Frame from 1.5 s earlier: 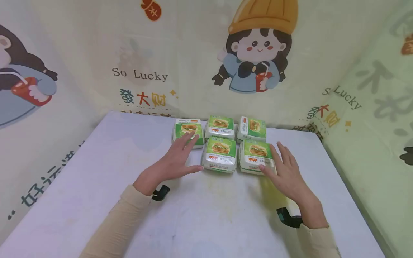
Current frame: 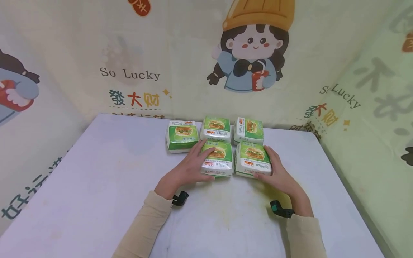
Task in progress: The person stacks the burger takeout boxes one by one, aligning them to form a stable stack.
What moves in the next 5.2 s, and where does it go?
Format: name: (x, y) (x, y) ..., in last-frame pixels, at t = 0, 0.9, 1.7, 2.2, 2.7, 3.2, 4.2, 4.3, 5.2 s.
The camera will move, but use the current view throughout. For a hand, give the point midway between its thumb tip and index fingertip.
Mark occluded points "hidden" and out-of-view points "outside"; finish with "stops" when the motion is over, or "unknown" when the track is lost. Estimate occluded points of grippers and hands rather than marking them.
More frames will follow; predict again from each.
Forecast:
green and white burger box: (217, 158) (216, 161) (215, 163) (211, 164) (211, 166) (211, 167) (211, 170) stops
green and white burger box: (253, 160) (253, 159) (253, 161) (253, 164) (254, 164) (255, 163) (250, 151) (248, 149) (236, 156)
left hand: (214, 165) (213, 168) (212, 169) (209, 169) (207, 173) (205, 170) stops
right hand: (260, 160) (259, 161) (260, 164) (260, 163) (261, 164) (263, 163) (261, 152) (259, 151) (245, 156)

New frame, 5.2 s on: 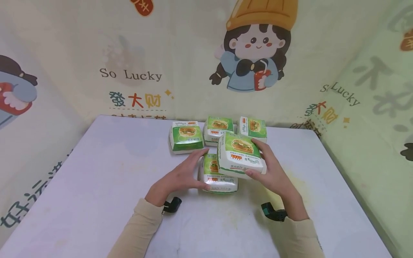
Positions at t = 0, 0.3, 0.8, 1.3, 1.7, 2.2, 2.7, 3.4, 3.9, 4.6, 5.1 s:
green and white burger box: (241, 156) (232, 159) (226, 163) stops
left hand: (209, 169) (209, 169) (209, 168) (209, 169) (209, 169) (209, 169) (204, 168) (182, 132) (191, 132) (178, 137) (185, 135)
right hand: (249, 156) (241, 160) (233, 164) (237, 164) stops

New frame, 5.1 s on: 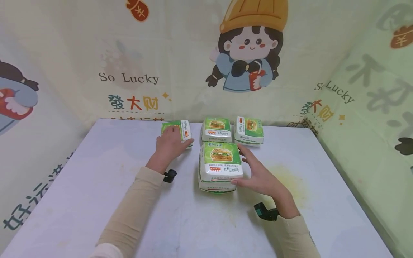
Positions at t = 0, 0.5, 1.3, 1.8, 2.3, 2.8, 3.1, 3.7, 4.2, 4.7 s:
green and white burger box: (177, 134) (177, 134) (178, 134) (175, 133) (176, 137) (176, 138) (175, 138) (176, 136) (180, 129) (180, 126)
left hand: (182, 135) (187, 135) (179, 139) (173, 137) (174, 142) (172, 143) (172, 144) (172, 142) (175, 134) (174, 130)

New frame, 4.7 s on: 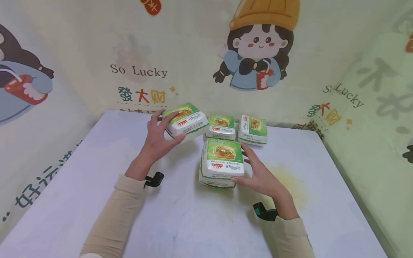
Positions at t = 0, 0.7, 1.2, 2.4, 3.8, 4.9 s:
green and white burger box: (185, 120) (202, 122) (220, 135) (226, 144) stops
left hand: (180, 125) (193, 124) (210, 139) (214, 146) (212, 144) (210, 143)
right hand: (236, 161) (236, 160) (235, 162) (233, 163) (238, 163) (257, 133)

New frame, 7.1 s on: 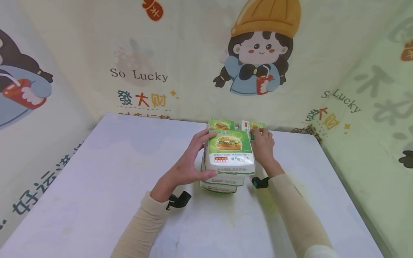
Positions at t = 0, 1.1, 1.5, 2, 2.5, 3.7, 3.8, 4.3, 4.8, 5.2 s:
green and white burger box: (254, 134) (254, 134) (258, 141) (263, 148) (264, 150) (264, 154) (264, 154) (264, 155) (265, 154) (267, 152)
right hand: (250, 138) (248, 136) (254, 141) (261, 150) (259, 154) (269, 157) (270, 158) (273, 158) (274, 157) (278, 153)

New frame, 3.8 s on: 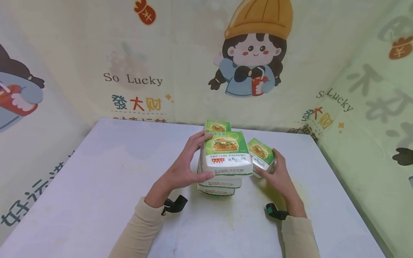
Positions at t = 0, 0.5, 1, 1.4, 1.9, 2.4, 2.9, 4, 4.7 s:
green and white burger box: (261, 156) (261, 157) (262, 155) (264, 153) (266, 147) (271, 140) (273, 130) (255, 122) (244, 126)
right hand: (267, 159) (270, 159) (271, 158) (275, 154) (280, 148) (286, 139) (292, 127) (273, 117) (263, 121)

